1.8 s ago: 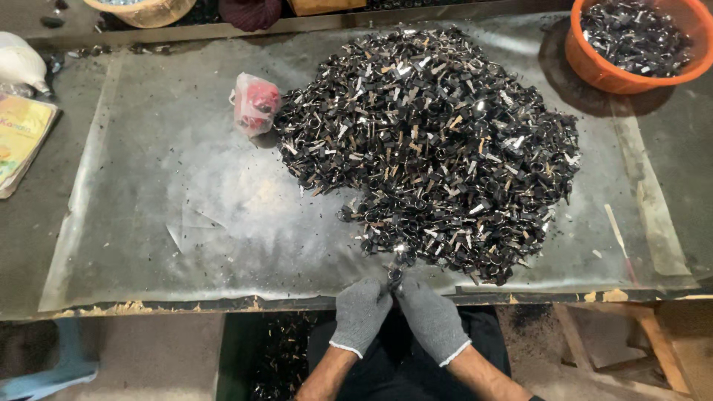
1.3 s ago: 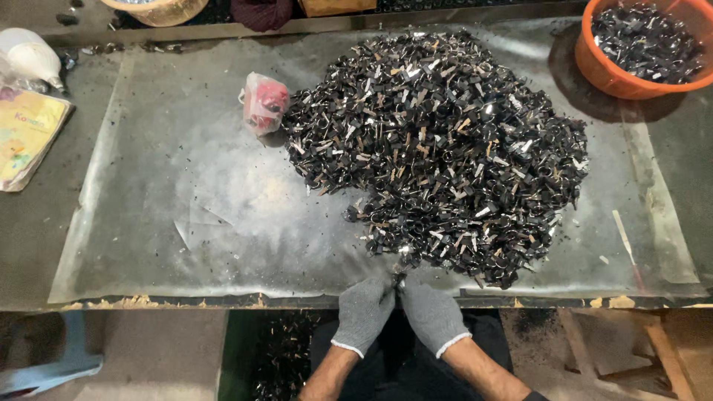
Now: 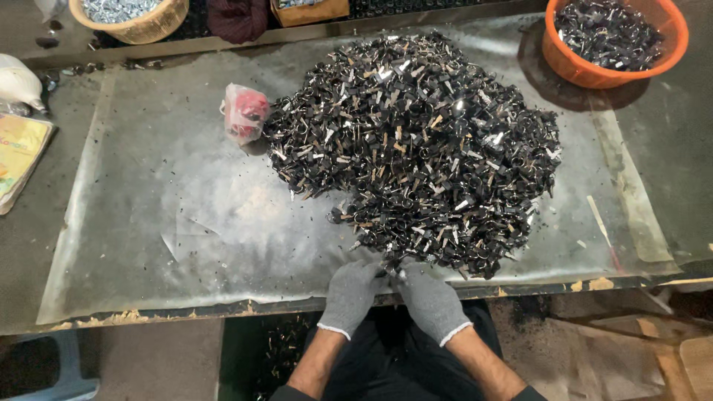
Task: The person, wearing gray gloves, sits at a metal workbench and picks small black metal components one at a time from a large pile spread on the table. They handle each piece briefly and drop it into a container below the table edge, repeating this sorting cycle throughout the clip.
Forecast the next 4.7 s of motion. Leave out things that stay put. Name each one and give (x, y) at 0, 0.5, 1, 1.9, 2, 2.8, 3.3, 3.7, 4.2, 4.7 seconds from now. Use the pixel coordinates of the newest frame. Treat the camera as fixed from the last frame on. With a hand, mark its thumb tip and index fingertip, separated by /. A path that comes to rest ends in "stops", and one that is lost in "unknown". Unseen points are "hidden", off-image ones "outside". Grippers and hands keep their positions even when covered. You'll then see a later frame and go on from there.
small black metal component: (390, 267) (384, 268) (382, 272) (380, 272) (381, 271) (380, 279) (380, 273) (384, 278) hidden hidden
left hand: (384, 279)/(382, 265) (372, 282)/(376, 269) (370, 285)/(362, 260) (370, 285)/(375, 270) (370, 288)/(376, 272) (374, 289)/(370, 288) (378, 288)/(372, 287) (375, 280)/(380, 258) (374, 280)/(374, 270) (371, 283)/(375, 272)
right hand: (402, 286)/(410, 270) (392, 286)/(396, 280) (393, 285)/(395, 278) (394, 290)/(395, 282) (391, 289)/(391, 284) (389, 291)/(395, 287) (392, 286)/(392, 271) (391, 310)/(392, 293) (389, 287)/(398, 277) (394, 280)/(399, 275)

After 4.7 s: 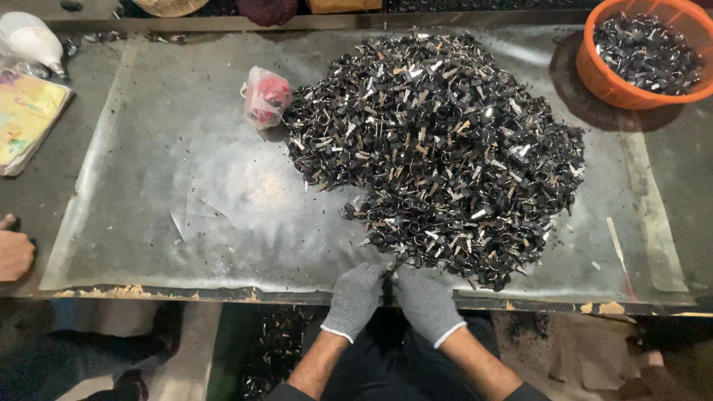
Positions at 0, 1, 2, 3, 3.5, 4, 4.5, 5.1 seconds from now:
left hand: (378, 283)/(383, 272) (381, 288)/(376, 289) (370, 245)/(372, 228) (377, 280)/(379, 273) (374, 281)/(376, 271) (376, 280)/(380, 267) stops
right hand: (401, 282)/(406, 278) (404, 293)/(405, 267) (390, 290)/(395, 266) (395, 286)/(399, 282) (392, 285)/(396, 273) (397, 282)/(404, 269) (399, 284)/(407, 273) (395, 291)/(395, 285)

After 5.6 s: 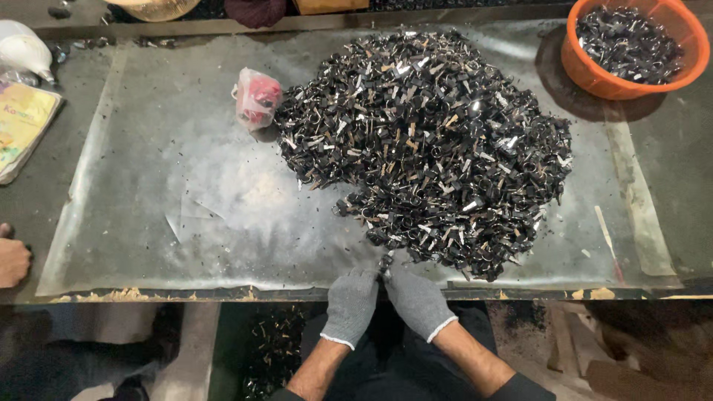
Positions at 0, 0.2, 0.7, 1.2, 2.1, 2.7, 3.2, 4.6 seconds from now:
left hand: (371, 283)/(373, 268) (376, 284)/(370, 282) (378, 284)/(375, 286) (376, 286)/(374, 286) (382, 270)/(377, 255) (372, 276)/(372, 268) (379, 277)/(374, 274) (378, 274)/(380, 266)
right hand: (393, 283)/(400, 276) (395, 293)/(400, 285) (397, 282)/(400, 276) (389, 287)/(394, 274) (396, 285)/(401, 259) (385, 286)/(389, 268) (400, 270)/(402, 261) (394, 279)/(396, 264)

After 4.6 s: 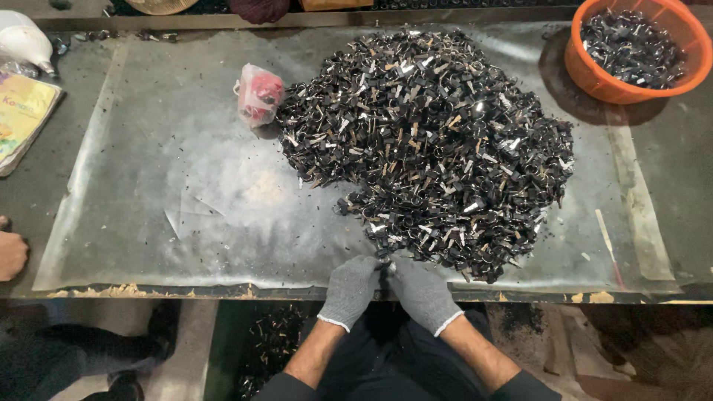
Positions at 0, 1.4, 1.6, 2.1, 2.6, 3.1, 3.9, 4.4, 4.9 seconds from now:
left hand: (378, 274)/(380, 266) (374, 277)/(380, 263) (371, 275)/(365, 245) (372, 275)/(374, 265) (374, 284)/(372, 283) (375, 283)/(372, 281) (376, 281)/(370, 281) (375, 284)/(374, 282) (358, 254)/(365, 235)

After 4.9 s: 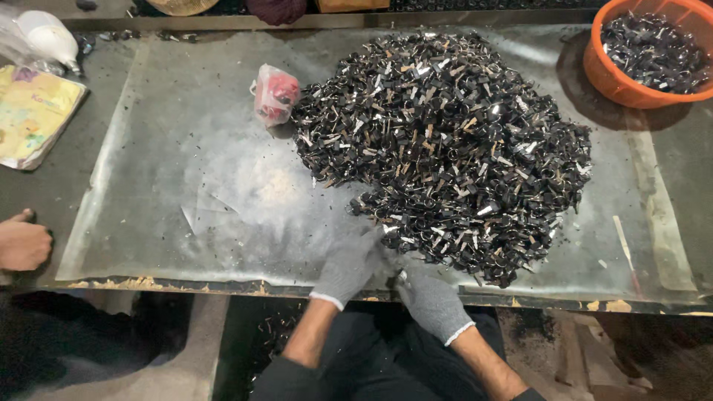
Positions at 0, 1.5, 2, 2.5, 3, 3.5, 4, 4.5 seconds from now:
left hand: (370, 255)/(378, 235) (389, 278)/(391, 272) (388, 281)/(391, 271) (384, 283)/(394, 264) (385, 284)/(388, 274) (394, 293)/(386, 294) (399, 265)/(407, 255) (384, 277)/(389, 265)
right hand: (399, 286)/(400, 257) (407, 285)/(411, 280) (406, 282)/(413, 271) (400, 286)/(405, 279) (404, 289)/(407, 278) (405, 286)/(412, 263) (407, 290)/(412, 286) (397, 283)/(408, 273)

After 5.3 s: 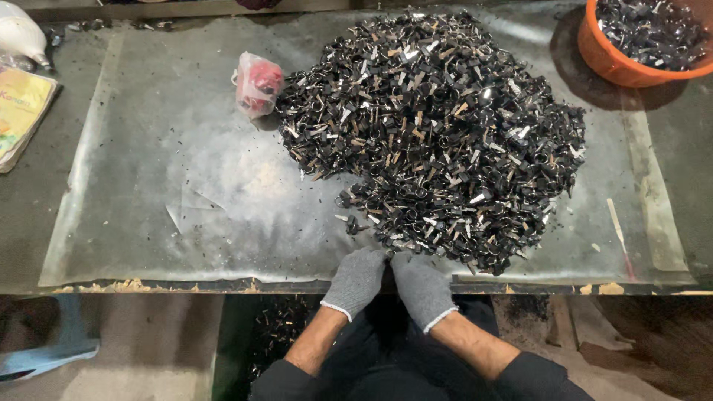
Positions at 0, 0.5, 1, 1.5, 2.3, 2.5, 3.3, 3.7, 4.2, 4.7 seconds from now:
small black metal component: (352, 225) (352, 225) (352, 225) (352, 225) (352, 225) (352, 225) (388, 257) stops
left hand: (380, 265)/(384, 260) (380, 270)/(382, 261) (373, 267)/(376, 245) (379, 271)/(381, 263) (368, 277)/(368, 268) (330, 249)/(321, 252) (386, 263)/(386, 241) (381, 267)/(379, 259) (380, 266)/(380, 259) (381, 263)/(385, 251)
right hand: (406, 270)/(407, 263) (401, 271)/(407, 266) (401, 274)/(405, 260) (401, 272)/(409, 251) (401, 277)/(398, 248) (399, 277)/(403, 264) (404, 276)/(409, 268) (390, 276)/(396, 259) (396, 272)/(394, 267) (404, 269)/(406, 264)

